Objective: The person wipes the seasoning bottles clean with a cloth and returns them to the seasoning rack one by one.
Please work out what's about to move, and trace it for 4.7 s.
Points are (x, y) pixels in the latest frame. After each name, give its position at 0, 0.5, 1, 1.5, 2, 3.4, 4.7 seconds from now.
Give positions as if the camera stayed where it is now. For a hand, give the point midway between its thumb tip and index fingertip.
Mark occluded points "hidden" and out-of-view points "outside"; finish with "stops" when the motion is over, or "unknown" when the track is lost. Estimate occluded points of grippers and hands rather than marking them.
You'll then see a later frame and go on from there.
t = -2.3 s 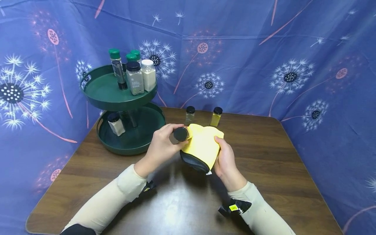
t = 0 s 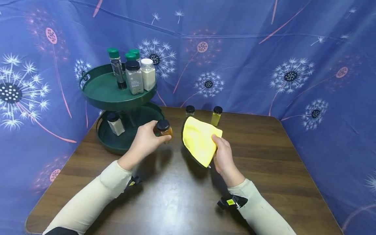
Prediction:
orange spice bottle with black cap: (165, 131) (139, 129) (130, 130) (122, 131) (118, 131) stops
yellow cleaning cloth: (200, 140) (204, 138) (205, 137) (205, 138) (206, 139) (213, 139) (215, 139)
left hand: (170, 133) (142, 131) (132, 132) (126, 133) (122, 134) (184, 116) (194, 116)
right hand: (214, 136) (217, 134) (219, 132) (219, 133) (220, 134) (228, 134) (229, 135)

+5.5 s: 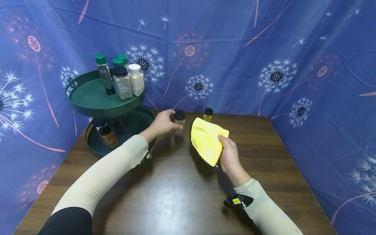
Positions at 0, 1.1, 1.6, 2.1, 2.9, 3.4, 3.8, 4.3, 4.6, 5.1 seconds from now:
beige spice bottle with black cap: (179, 122) (183, 156) (180, 157) (182, 163) (182, 165) (182, 162) (182, 160) (182, 158) stops
yellow cleaning cloth: (207, 140) (192, 145) (180, 141) (182, 150) (181, 152) (177, 144) (180, 154) (191, 150) (192, 152) (195, 145)
left hand: (183, 124) (187, 159) stops
right hand: (220, 135) (198, 141) (187, 147) (193, 154) (194, 158) (184, 151) (191, 162) (195, 152) (198, 151) (202, 142)

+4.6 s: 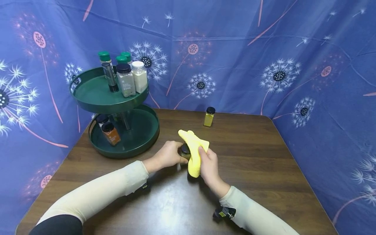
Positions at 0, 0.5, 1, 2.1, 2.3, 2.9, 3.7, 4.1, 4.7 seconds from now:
yellow cleaning cloth: (194, 150) (197, 144) (196, 151) (197, 143) (198, 142) (197, 141) stops
right hand: (200, 150) (204, 140) (202, 148) (206, 139) (208, 138) (206, 138) (200, 142) (201, 143) (202, 141)

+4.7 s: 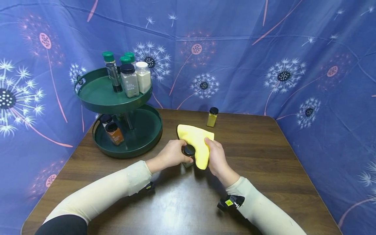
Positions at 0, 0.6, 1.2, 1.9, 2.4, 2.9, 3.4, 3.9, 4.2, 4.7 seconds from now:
right hand: (205, 141) (208, 137) (214, 136) (209, 138) (206, 145) (206, 145) (209, 138) (205, 147) (209, 139) (216, 136)

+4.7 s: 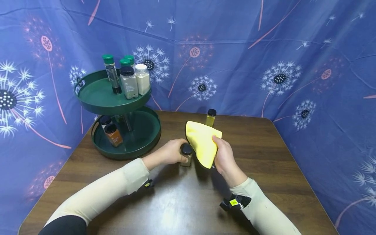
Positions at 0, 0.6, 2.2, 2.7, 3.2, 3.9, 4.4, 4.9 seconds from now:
beige spice bottle with black cap: (186, 155) (185, 154) (184, 154) (184, 153) (184, 154) (184, 154) (184, 141) (185, 140)
yellow cleaning cloth: (202, 142) (202, 139) (198, 142) (195, 147) (199, 142) (199, 143) (198, 142) (197, 147)
left hand: (191, 153) (190, 154) (189, 154) (189, 154) (189, 154) (188, 156) (188, 144) (190, 143)
right hand: (213, 137) (213, 134) (206, 139) (202, 143) (209, 136) (210, 137) (205, 140) (205, 140)

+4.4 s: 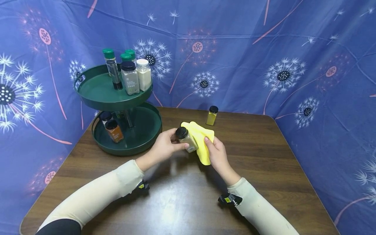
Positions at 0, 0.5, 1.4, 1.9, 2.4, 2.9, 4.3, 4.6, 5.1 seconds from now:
beige spice bottle with black cap: (186, 139) (188, 138) (188, 133) (191, 138) (187, 132) (176, 131) (133, 132) (131, 133) (130, 134)
left hand: (191, 142) (192, 141) (191, 136) (195, 140) (192, 135) (180, 133) (134, 136) (132, 136) (130, 139)
right hand: (208, 138) (208, 138) (208, 137) (211, 132) (212, 138) (213, 140) (215, 139) (216, 137) (215, 133)

